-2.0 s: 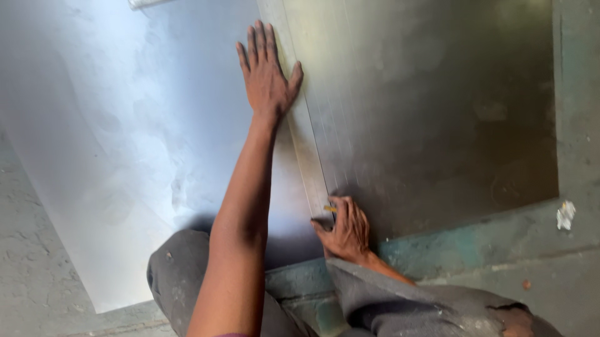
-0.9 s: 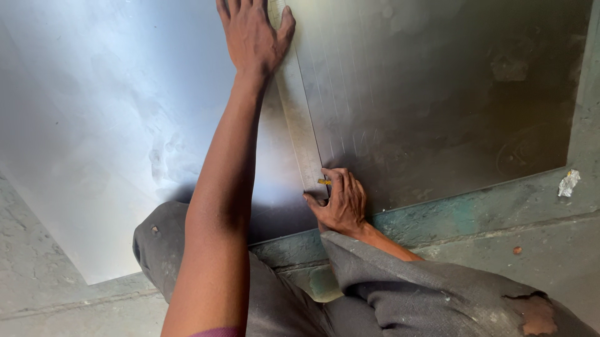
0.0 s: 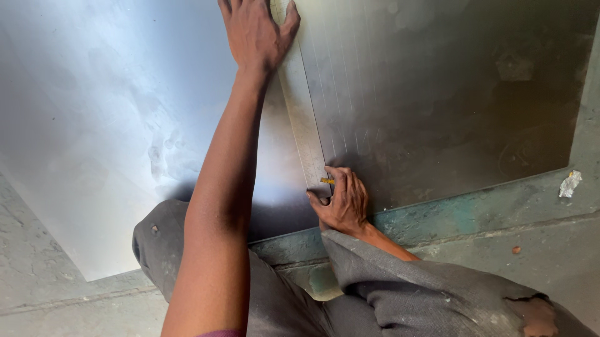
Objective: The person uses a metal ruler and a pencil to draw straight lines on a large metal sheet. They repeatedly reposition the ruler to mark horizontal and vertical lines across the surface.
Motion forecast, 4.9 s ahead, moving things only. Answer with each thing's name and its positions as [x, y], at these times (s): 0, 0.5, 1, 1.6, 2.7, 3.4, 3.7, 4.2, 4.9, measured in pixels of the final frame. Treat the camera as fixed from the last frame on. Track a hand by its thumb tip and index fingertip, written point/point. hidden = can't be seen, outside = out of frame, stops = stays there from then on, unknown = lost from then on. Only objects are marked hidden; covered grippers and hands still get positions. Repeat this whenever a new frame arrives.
L-shaped steel ruler: [292, 77] [289, 57] [296, 74] [280, 89] [273, 63] [275, 72] [275, 63] [278, 70] [259, 21]
short yellow pencil: [327, 181] outside [336, 83] [326, 167] [316, 174] [318, 177] [341, 32] [359, 37] [382, 44]
left hand: [292, 6]/outside [293, 9]/outside [288, 5]/outside [284, 21]/outside outside outside outside outside [274, 33]/outside
right hand: [311, 195]/[329, 167] [355, 1]/outside unknown

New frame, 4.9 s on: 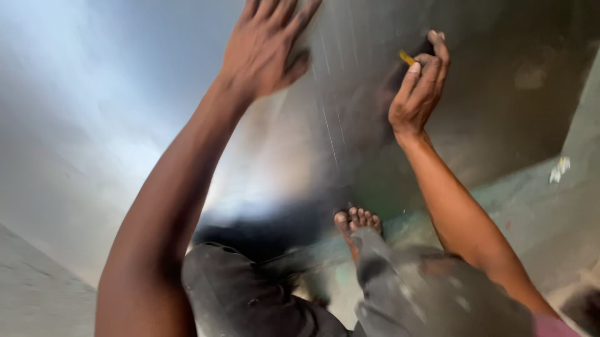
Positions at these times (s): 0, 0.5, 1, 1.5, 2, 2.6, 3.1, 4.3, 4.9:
L-shaped steel ruler: [286, 47] [231, 115] [224, 109] [205, 188] [211, 177] [224, 167] [223, 178] [223, 180] [228, 178]
short yellow pencil: [408, 59] [400, 70] [331, 60] [290, 168] [301, 156] [256, 174] [160, 222] [181, 217] [196, 239]
left hand: [303, 59]/[303, 4] [214, 151]/[194, 114] [101, 188]/[77, 156] [93, 235]/[69, 217] [101, 227]/[85, 213] [107, 221]/[99, 206] [121, 219]/[101, 204] [126, 218]/[110, 205] [123, 214]/[109, 201]
right hand: [415, 65]/[411, 60] [409, 73]/[407, 79] [350, 68]/[356, 58] [296, 172]/[315, 153] [306, 164]/[312, 152] [255, 183]/[254, 177] [169, 226]/[160, 221] [190, 225]/[182, 222] [202, 234]/[198, 231]

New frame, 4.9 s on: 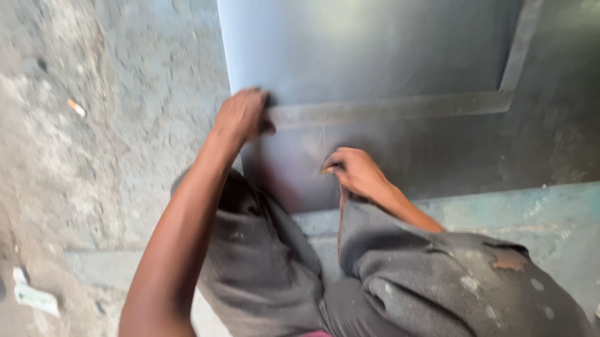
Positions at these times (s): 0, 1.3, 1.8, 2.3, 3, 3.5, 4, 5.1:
L-shaped steel ruler: [384, 110] [177, 129] [187, 125] [190, 123] [192, 121] [194, 120] [167, 96] [317, 40]
short yellow pencil: [327, 169] [317, 161] [285, 134] [278, 133] [283, 131] [274, 131] [324, 157] hidden
left hand: [263, 128]/[259, 110] [210, 140]/[181, 119] [214, 134]/[186, 112] [216, 134]/[188, 113] [221, 131]/[191, 112] [223, 131]/[194, 113] [217, 82]/[182, 82] outside
right hand: [337, 164]/[331, 161] [320, 167]/[317, 158] [288, 141]/[287, 132] [281, 139]/[280, 132] [293, 150]/[289, 151] [277, 137]/[277, 131] [325, 163]/[326, 158] [323, 172]/[342, 167]

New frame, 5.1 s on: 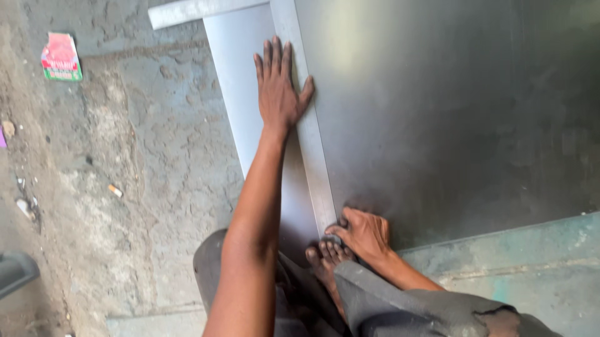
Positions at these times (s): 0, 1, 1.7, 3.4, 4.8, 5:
L-shaped steel ruler: [304, 117] [307, 130] [305, 120] [309, 133] [236, 117] [240, 114]
short yellow pencil: hidden hidden hidden [335, 182] [367, 153] [365, 147]
left hand: [312, 74]/[284, 35] [312, 76]/[290, 46] [311, 77]/[289, 38] [309, 80]/[294, 61] [247, 99]/[222, 61] [248, 100]/[225, 61]
right hand: [327, 230]/[346, 223] [319, 237]/[337, 210] [332, 224]/[342, 207] [344, 204]/[333, 183] [370, 156]/[374, 154] [371, 147]/[375, 146]

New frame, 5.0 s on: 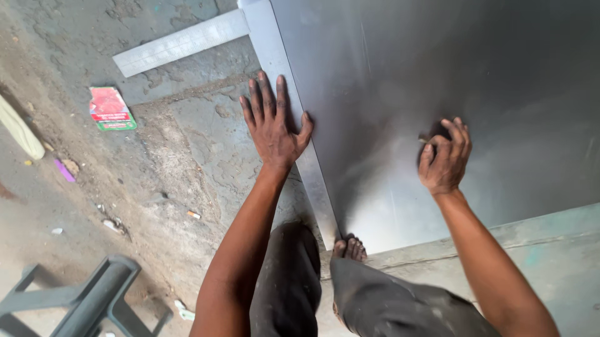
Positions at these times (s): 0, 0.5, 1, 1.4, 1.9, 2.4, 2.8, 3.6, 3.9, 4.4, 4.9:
L-shaped steel ruler: [300, 131] [307, 144] [309, 146] [307, 134] [309, 139] [310, 142] [312, 150] [304, 147] [303, 143] [304, 149] [306, 150]
short yellow pencil: [424, 140] hidden hidden hidden [349, 131] [303, 96] [360, 225] [341, 226] stops
left hand: [304, 112]/[278, 76] [305, 101]/[279, 77] [306, 99]/[277, 72] [307, 97]/[275, 61] [309, 99]/[283, 60] [300, 98]/[283, 65] [309, 104]/[272, 77] [300, 103]/[268, 73] [300, 101]/[269, 67] [300, 102]/[273, 75] [300, 103]/[275, 76]
right hand: [430, 142]/[434, 140] [329, 233]/[346, 214] [328, 233]/[347, 216] [330, 230]/[347, 213] [352, 137]/[350, 122] [318, 133]/[298, 115] [365, 232]/[363, 220] [326, 237]/[342, 219] stops

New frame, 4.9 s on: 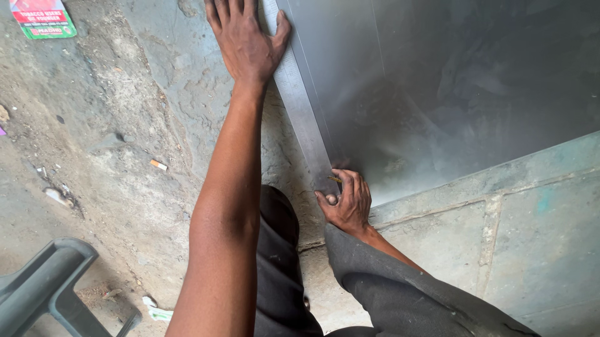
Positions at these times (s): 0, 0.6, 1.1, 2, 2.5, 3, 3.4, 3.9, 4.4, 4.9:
L-shaped steel ruler: [291, 84] [288, 76] [293, 78] [285, 68] outside outside hidden hidden hidden hidden
short yellow pencil: [336, 179] outside [341, 5] [368, 63] outside outside outside hidden hidden hidden
left hand: [282, 13]/outside [283, 11]/outside [274, 6]/outside [281, 6]/outside outside outside outside outside unknown
right hand: [317, 195]/[336, 170] outside [291, 37]/[272, 5] [391, 80]/[373, 62] outside outside outside outside outside unknown

